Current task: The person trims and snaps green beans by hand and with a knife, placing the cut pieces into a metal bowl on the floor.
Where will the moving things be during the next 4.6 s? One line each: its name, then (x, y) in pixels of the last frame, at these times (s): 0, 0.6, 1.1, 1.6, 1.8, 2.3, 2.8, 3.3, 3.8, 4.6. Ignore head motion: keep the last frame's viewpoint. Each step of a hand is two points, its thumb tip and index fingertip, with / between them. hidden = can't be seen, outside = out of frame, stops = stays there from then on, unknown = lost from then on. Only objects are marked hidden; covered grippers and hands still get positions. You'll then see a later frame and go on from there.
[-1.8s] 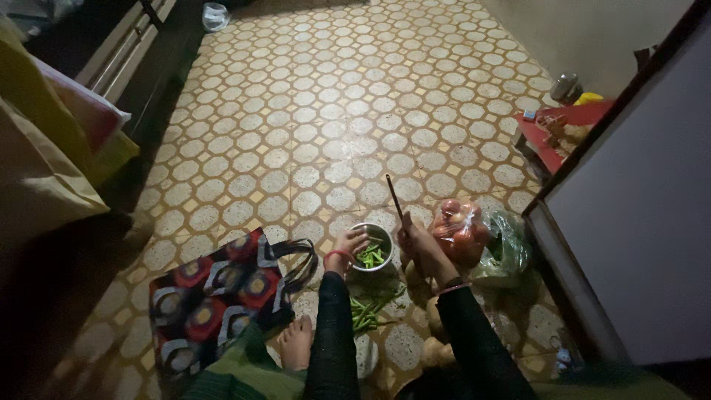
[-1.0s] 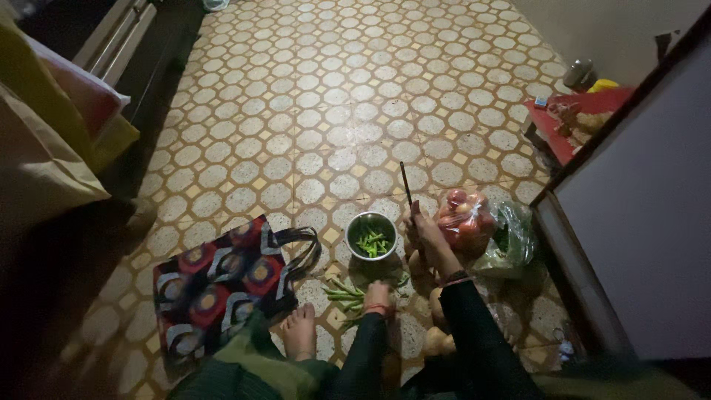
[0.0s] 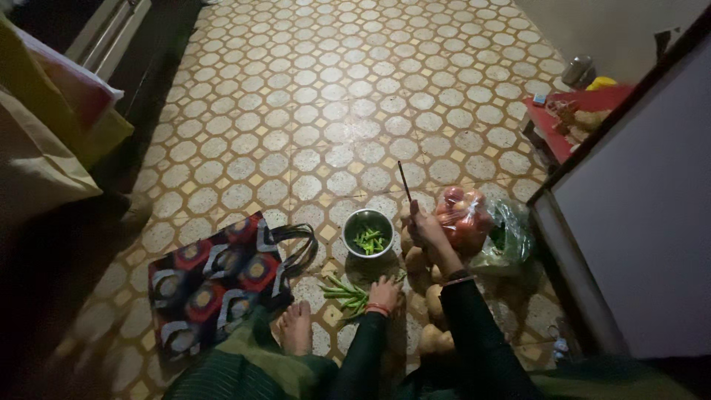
kitchen knife: (408, 191) (409, 200) (402, 214) (396, 199) (403, 196) (399, 200) (402, 202) (398, 213) (390, 221) (407, 208)
green bean: hidden (393, 274) (394, 232) (399, 216) (402, 214) (402, 215) (402, 214) (364, 198) (352, 208) (382, 213)
left hand: (301, 319)/(301, 312) (304, 310)/(300, 305) (301, 320)/(301, 306) (300, 323)/(299, 318) (302, 319)/(304, 308) (304, 320)/(304, 305) (303, 318)/(302, 307) (365, 196)/(360, 193) (343, 195)/(340, 196) (367, 198)/(365, 200)
right hand: (416, 203)/(410, 223) (418, 210)/(418, 232) (408, 220)/(410, 229) (401, 214)/(406, 220) (407, 211)/(409, 217) (406, 214)/(411, 221) (408, 214)/(412, 219) (403, 225)/(414, 225) (410, 226)/(417, 228) (403, 223)/(412, 224)

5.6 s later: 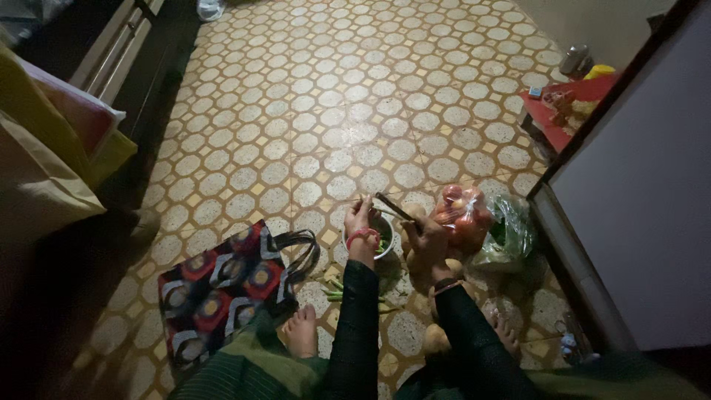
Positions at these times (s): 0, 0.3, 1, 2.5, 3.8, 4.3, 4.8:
kitchen knife: (398, 209) (394, 218) (387, 238) (370, 204) (364, 207) stops
green bean: (382, 211) (379, 210) (363, 205) (369, 218) (364, 214) (372, 213) (370, 211)
left hand: (368, 198)/(365, 199) (364, 195)/(361, 197) (344, 197)/(341, 199) (351, 213)/(348, 216) (353, 214)/(355, 216) (365, 215)/(368, 219) (362, 212)/(361, 210)
right hand: (404, 219)/(410, 225) (398, 228)/(403, 224) (405, 230)/(400, 232) (375, 219)/(371, 228) (371, 217)/(371, 232) stops

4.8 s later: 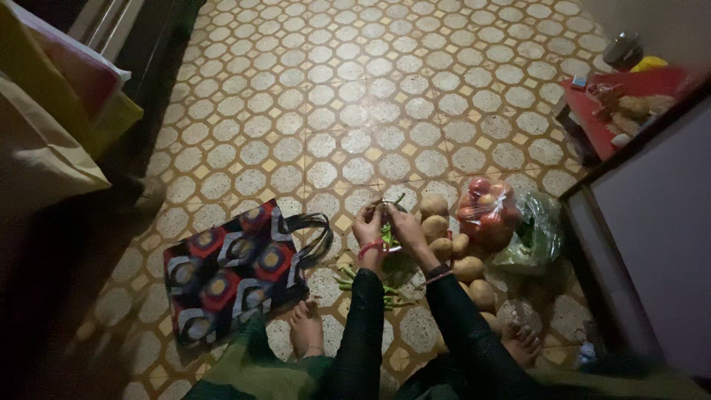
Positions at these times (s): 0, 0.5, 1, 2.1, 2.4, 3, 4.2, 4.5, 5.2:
kitchen knife: (384, 202) (400, 195) (414, 190) (427, 200) (432, 211) (439, 211) (422, 217) (429, 211) (431, 218)
green bean: hidden hidden hidden (416, 280) (417, 257) (425, 234) (389, 221) (392, 222) (405, 226)
left hand: (381, 205)/(380, 201) (381, 211)/(380, 201) (380, 209)/(375, 207) (410, 284)/(408, 281) (411, 264)/(412, 256) (416, 236)/(417, 240) (392, 218)/(385, 220) (389, 211)/(388, 210) (406, 218)/(407, 219)
right hand: (392, 206)/(386, 222) (406, 199)/(400, 213) (425, 200)/(415, 221) (439, 211)/(430, 224) (440, 226)/(440, 228) (443, 225)/(442, 230) (430, 231)/(431, 232) (434, 226)/(430, 239) (436, 229)/(428, 244)

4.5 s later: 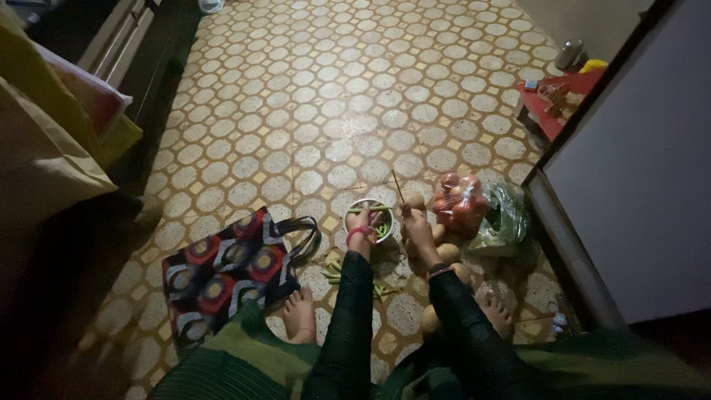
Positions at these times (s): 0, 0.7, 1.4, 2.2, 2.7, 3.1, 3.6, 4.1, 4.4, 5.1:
kitchen knife: (401, 194) (401, 197) (390, 210) (402, 225) (391, 210) (386, 220) (373, 211) (376, 212) (386, 205) (391, 199)
green bean: (370, 209) (381, 211) (371, 206) (373, 215) (397, 216) (392, 220) (379, 228) (381, 228) (373, 211) hidden
left hand: (366, 198)/(366, 198) (382, 203)/(383, 204) (367, 200)/(359, 203) (379, 213)/(376, 208) (392, 220)/(379, 204) (385, 223)/(388, 207) (380, 221)/(387, 213) (380, 219)/(386, 212) (373, 216)/(377, 209) (366, 230)/(362, 232)
right hand: (406, 206)/(404, 220) (405, 206)/(401, 222) (396, 221)/(403, 224) (407, 233)/(416, 234) (400, 220)/(399, 230) (395, 225)/(391, 237) (389, 217)/(383, 225) (388, 217)/(386, 230) (393, 215)/(389, 228) (403, 210)/(398, 225)

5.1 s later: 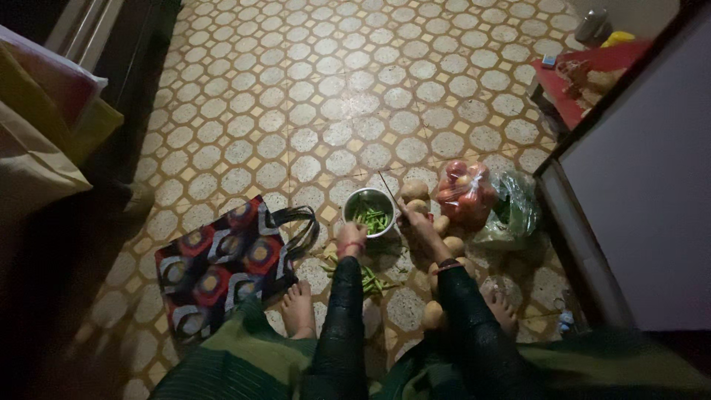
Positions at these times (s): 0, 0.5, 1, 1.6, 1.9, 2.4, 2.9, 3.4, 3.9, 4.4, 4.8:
kitchen knife: (392, 196) (394, 199) (401, 204) (400, 209) (393, 207) (399, 211) (400, 213) (394, 213) (394, 204) (391, 208) (388, 214)
green bean: hidden hidden hidden hidden hidden hidden (379, 270) (382, 252) (393, 229) (393, 230) (379, 221)
left hand: (365, 227)/(361, 228) (374, 249)/(375, 238) (366, 247)/(367, 246) (361, 250)/(360, 253) (327, 278)/(327, 270) (304, 300)/(303, 288) (372, 258)/(373, 260) (390, 257)/(387, 248) (399, 229)/(398, 228) (400, 231)/(400, 232) (391, 230)/(385, 224)
right hand: (404, 208)/(399, 223) (409, 212)/(402, 226) (409, 209)/(403, 228) (401, 207)/(400, 229) (397, 206)/(397, 226) (399, 206)/(398, 225) (403, 212)/(400, 231) (393, 216)/(394, 236) (401, 216)/(403, 222) (399, 218)/(401, 226) (400, 224)/(404, 231)

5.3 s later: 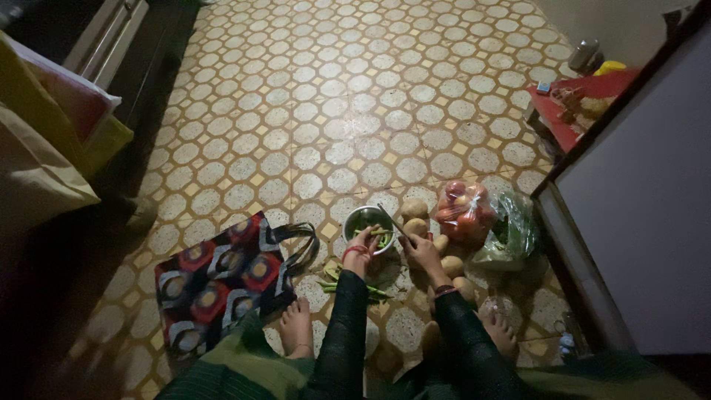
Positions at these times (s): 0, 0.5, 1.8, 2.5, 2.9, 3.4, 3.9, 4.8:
kitchen knife: (396, 224) (396, 221) (400, 230) (395, 240) (395, 236) (404, 227) (409, 237) (388, 229)
green bean: (375, 232) (388, 236) (386, 230) (377, 225) (381, 224) (384, 217) (381, 223) (390, 234)
left hand: (299, 307)/(298, 297) (356, 249)/(360, 241) (384, 220)/(380, 221) (300, 311)/(299, 299) stops
right hand: (402, 238)/(406, 243) (399, 236)/(406, 239) (401, 236)/(404, 237) (398, 246)/(402, 245) (408, 246)/(407, 248) (414, 232)/(413, 241) (417, 247)/(407, 229) (389, 228)/(380, 243)

